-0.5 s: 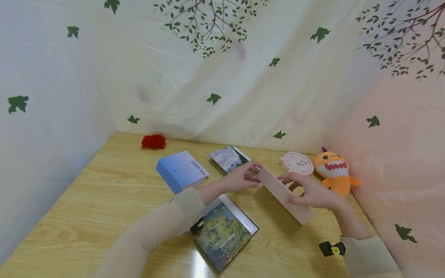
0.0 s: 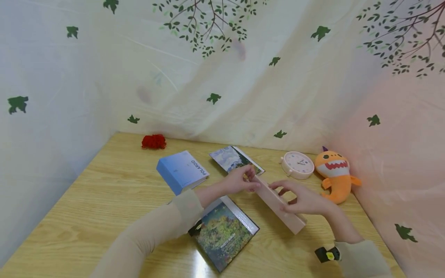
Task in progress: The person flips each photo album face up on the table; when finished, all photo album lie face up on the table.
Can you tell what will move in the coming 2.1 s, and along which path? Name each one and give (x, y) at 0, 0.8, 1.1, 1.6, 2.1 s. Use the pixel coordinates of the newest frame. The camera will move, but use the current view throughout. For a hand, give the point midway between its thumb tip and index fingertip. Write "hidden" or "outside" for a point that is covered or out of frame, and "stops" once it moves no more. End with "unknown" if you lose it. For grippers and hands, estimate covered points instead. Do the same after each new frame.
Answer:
left hand: (257, 182) (257, 189) (255, 195) (254, 196) (250, 200)
right hand: (276, 196) (272, 204) (271, 207) stops

